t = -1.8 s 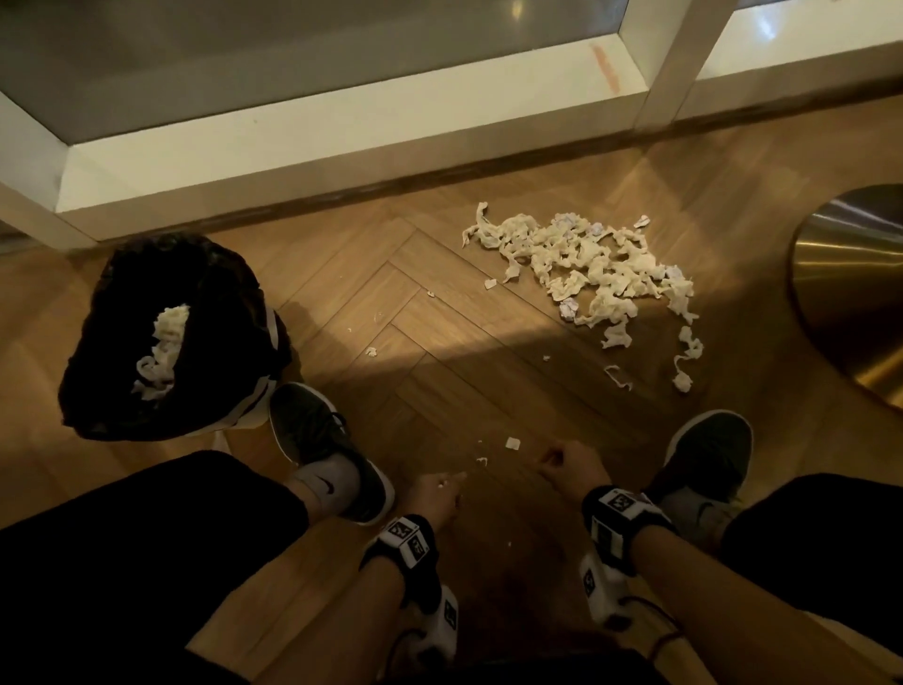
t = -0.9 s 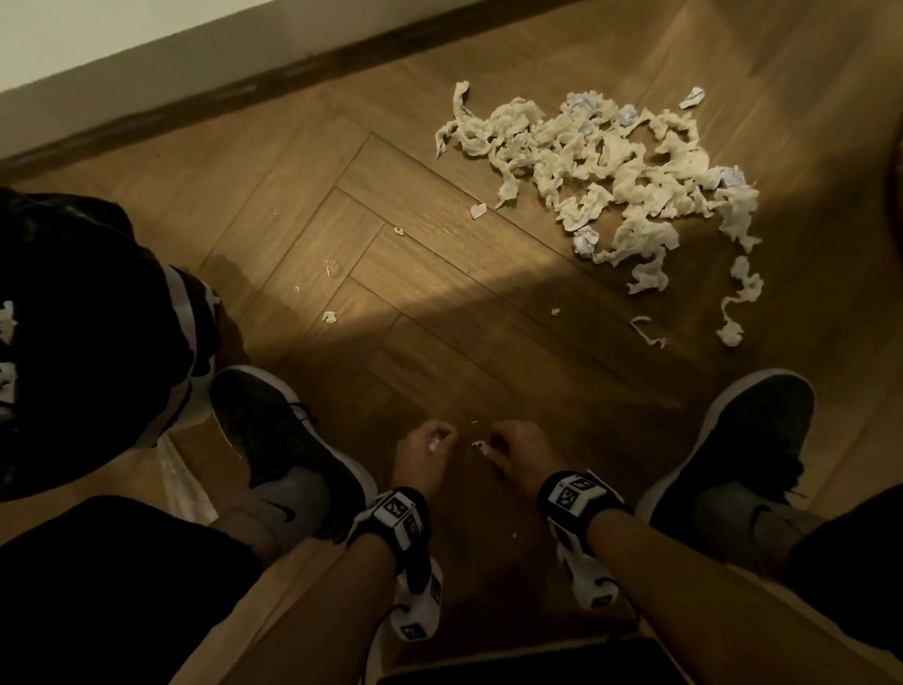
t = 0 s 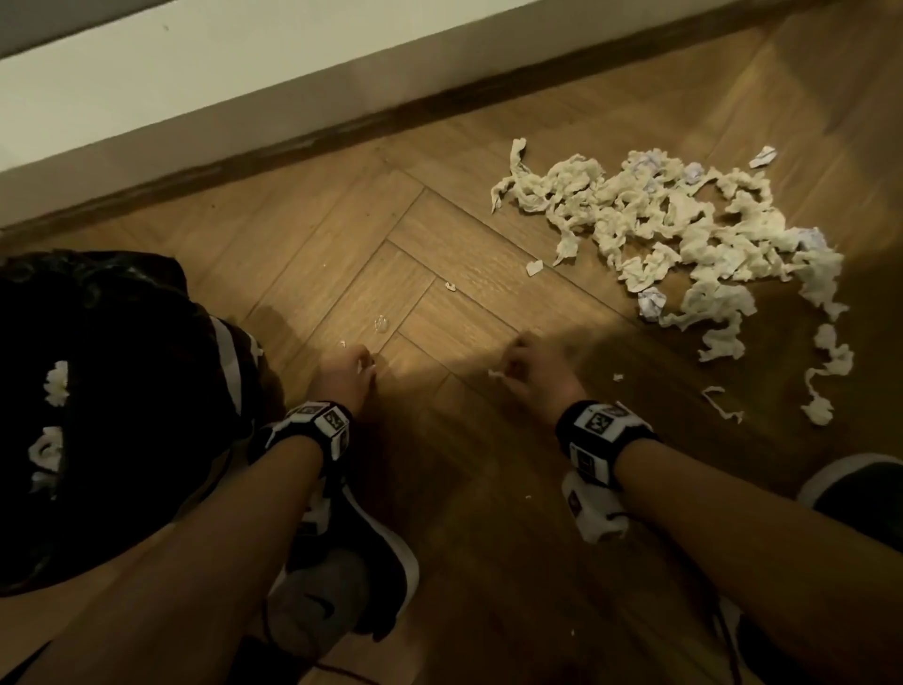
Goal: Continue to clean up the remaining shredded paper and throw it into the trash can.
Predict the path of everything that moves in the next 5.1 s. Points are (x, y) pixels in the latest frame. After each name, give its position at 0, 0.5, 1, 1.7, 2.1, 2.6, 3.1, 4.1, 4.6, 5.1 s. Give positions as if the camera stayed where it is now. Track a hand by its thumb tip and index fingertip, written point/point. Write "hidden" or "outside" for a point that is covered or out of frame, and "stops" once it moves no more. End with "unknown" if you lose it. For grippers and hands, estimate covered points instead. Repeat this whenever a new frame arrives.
tiny white paper scraps: (364, 364) (392, 388) (411, 397) (490, 666) outside (623, 579) (737, 559) hidden hidden hidden
left hand: (372, 366)/(369, 366) (417, 380)/(415, 388) (411, 382)/(415, 387) (491, 591)/(526, 672) outside (598, 518)/(658, 537) (700, 473)/(753, 528) unknown
right hand: (499, 378)/(502, 377) (441, 293)/(446, 295) (451, 330)/(457, 332) (496, 676)/(490, 647) outside (627, 577)/(610, 561) (751, 566)/(736, 551) unknown

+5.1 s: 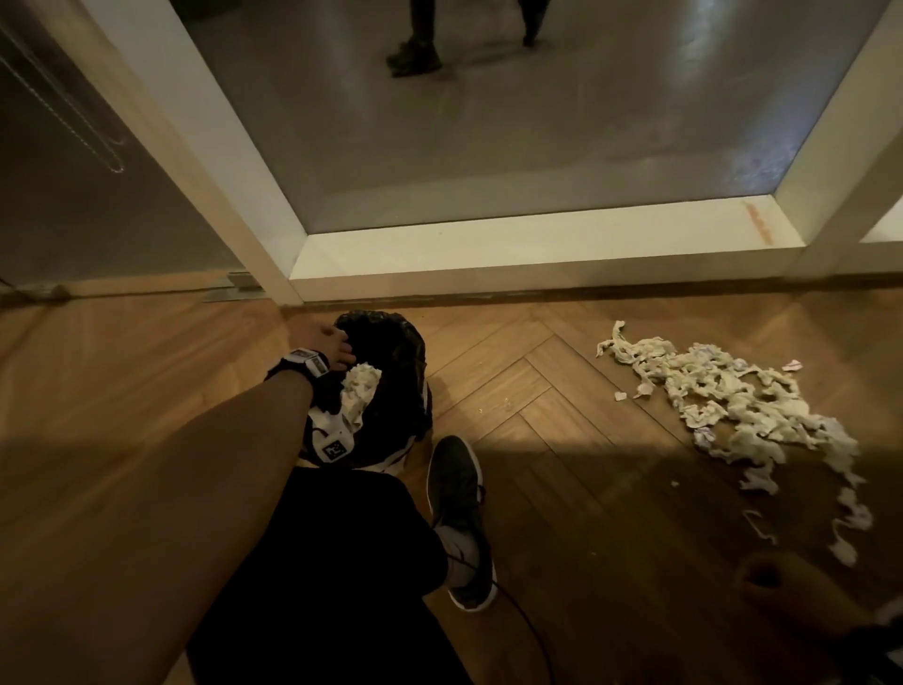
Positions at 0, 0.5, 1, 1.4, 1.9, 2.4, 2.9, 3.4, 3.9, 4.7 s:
small wad of shredded paper: (752, 448) (752, 448) (752, 448) (752, 448) (769, 444) (742, 458) (719, 548) (702, 570) (706, 549) (709, 563)

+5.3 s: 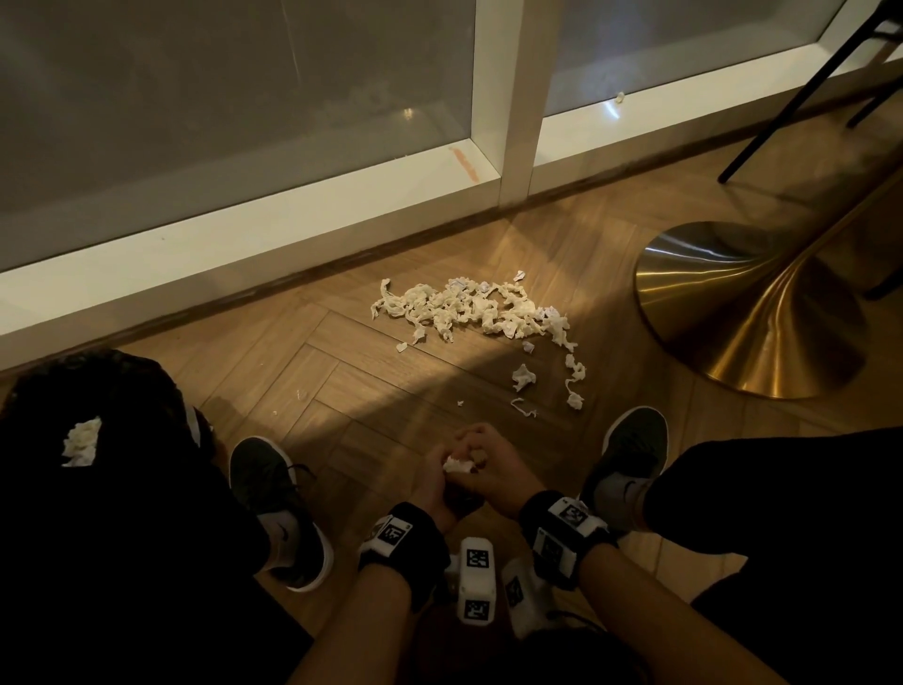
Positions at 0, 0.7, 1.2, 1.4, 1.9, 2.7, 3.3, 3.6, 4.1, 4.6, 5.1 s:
small wad of shredded paper: (457, 465) (443, 450) (452, 455) (451, 451) (443, 448) (201, 351) hidden hidden hidden hidden hidden
stringy bunch of shredded paper: (576, 371) (576, 371) (576, 371) (576, 371) (576, 371) (576, 371) (576, 371) (576, 371) (576, 371) (576, 371) (560, 385)
left hand: (459, 447)/(483, 453) (447, 438)/(462, 437) (466, 444)/(482, 440) (459, 436)/(478, 435) (439, 415)/(455, 434) (229, 326)/(242, 354) (45, 411)/(23, 417) (72, 392)/(59, 390) (317, 342)/(301, 381) (493, 409)/(495, 368) (529, 399)/(536, 391)
right hand: (443, 477)/(452, 468) (444, 467)/(440, 459) (446, 475)/(455, 471) (446, 473)/(451, 468) (447, 473)/(439, 460) (483, 480)/(488, 504) (495, 495)/(500, 511) (500, 495)/(502, 509) (531, 466)/(526, 468) (581, 405)/(579, 359) (563, 378)/(559, 376)

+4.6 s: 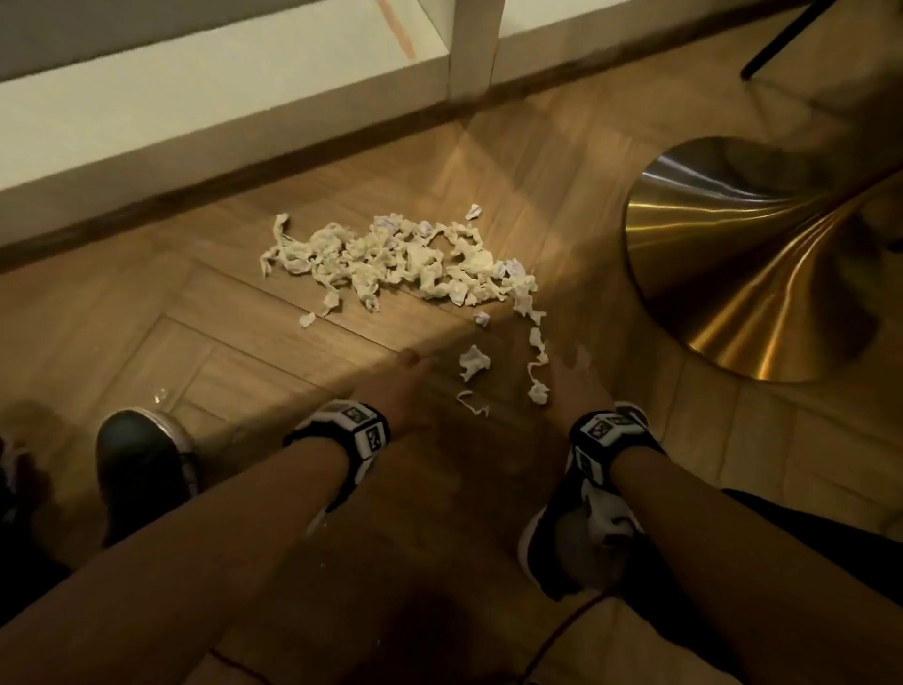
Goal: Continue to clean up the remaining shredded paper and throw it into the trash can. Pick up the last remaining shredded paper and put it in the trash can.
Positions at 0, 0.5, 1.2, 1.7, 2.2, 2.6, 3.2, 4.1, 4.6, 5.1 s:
stringy bunch of shredded paper: (538, 356) (522, 367) (507, 304) (488, 325) (412, 499) (390, 571) (391, 586) (377, 546) (348, 540) hidden
left hand: (430, 423)/(435, 361) (481, 393)/(490, 379) (479, 304)/(479, 298) (474, 311)/(474, 324) (413, 467)/(434, 468) (381, 522)/(425, 527) (396, 543)/(433, 543) (393, 518)/(420, 530) (357, 488)/(394, 497) (377, 519)/(410, 525)
right hand: (547, 404)/(548, 342) (525, 361)/(521, 355) (528, 307)/(523, 303) (486, 331)/(483, 327) (399, 494)/(407, 506) (374, 549)/(395, 559) (380, 565)/(391, 550) (369, 564)/(372, 561) (338, 612)/(335, 570) (366, 559)/(362, 554)

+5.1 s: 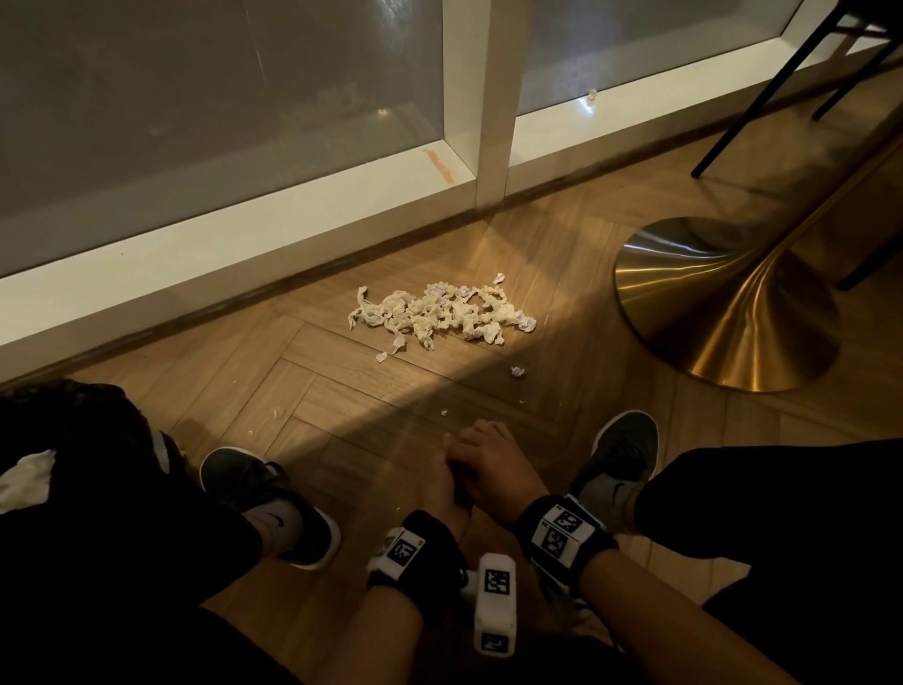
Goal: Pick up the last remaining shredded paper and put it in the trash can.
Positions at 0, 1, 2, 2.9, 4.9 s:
right hand: (447, 468)/(444, 467) (434, 479)/(430, 480) (445, 481)/(441, 461) (437, 478)/(428, 476) unknown

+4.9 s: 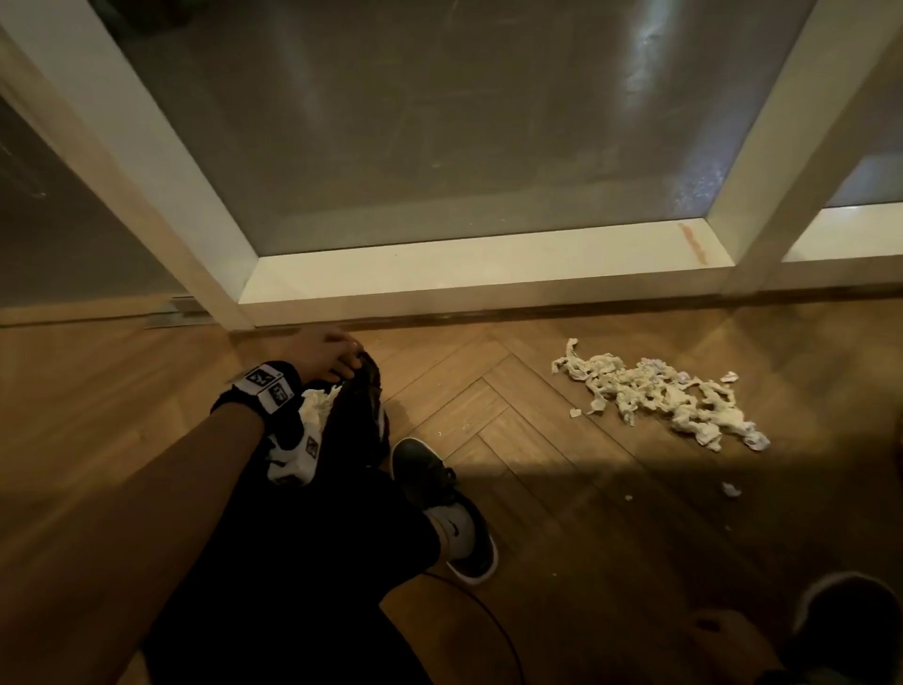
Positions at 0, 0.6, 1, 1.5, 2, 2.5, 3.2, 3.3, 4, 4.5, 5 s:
large clump of shredded paper: (622, 393) (622, 393) (622, 393) (631, 394) (640, 407) (618, 422) (615, 428) (620, 426) (595, 513) (627, 495) (643, 559)

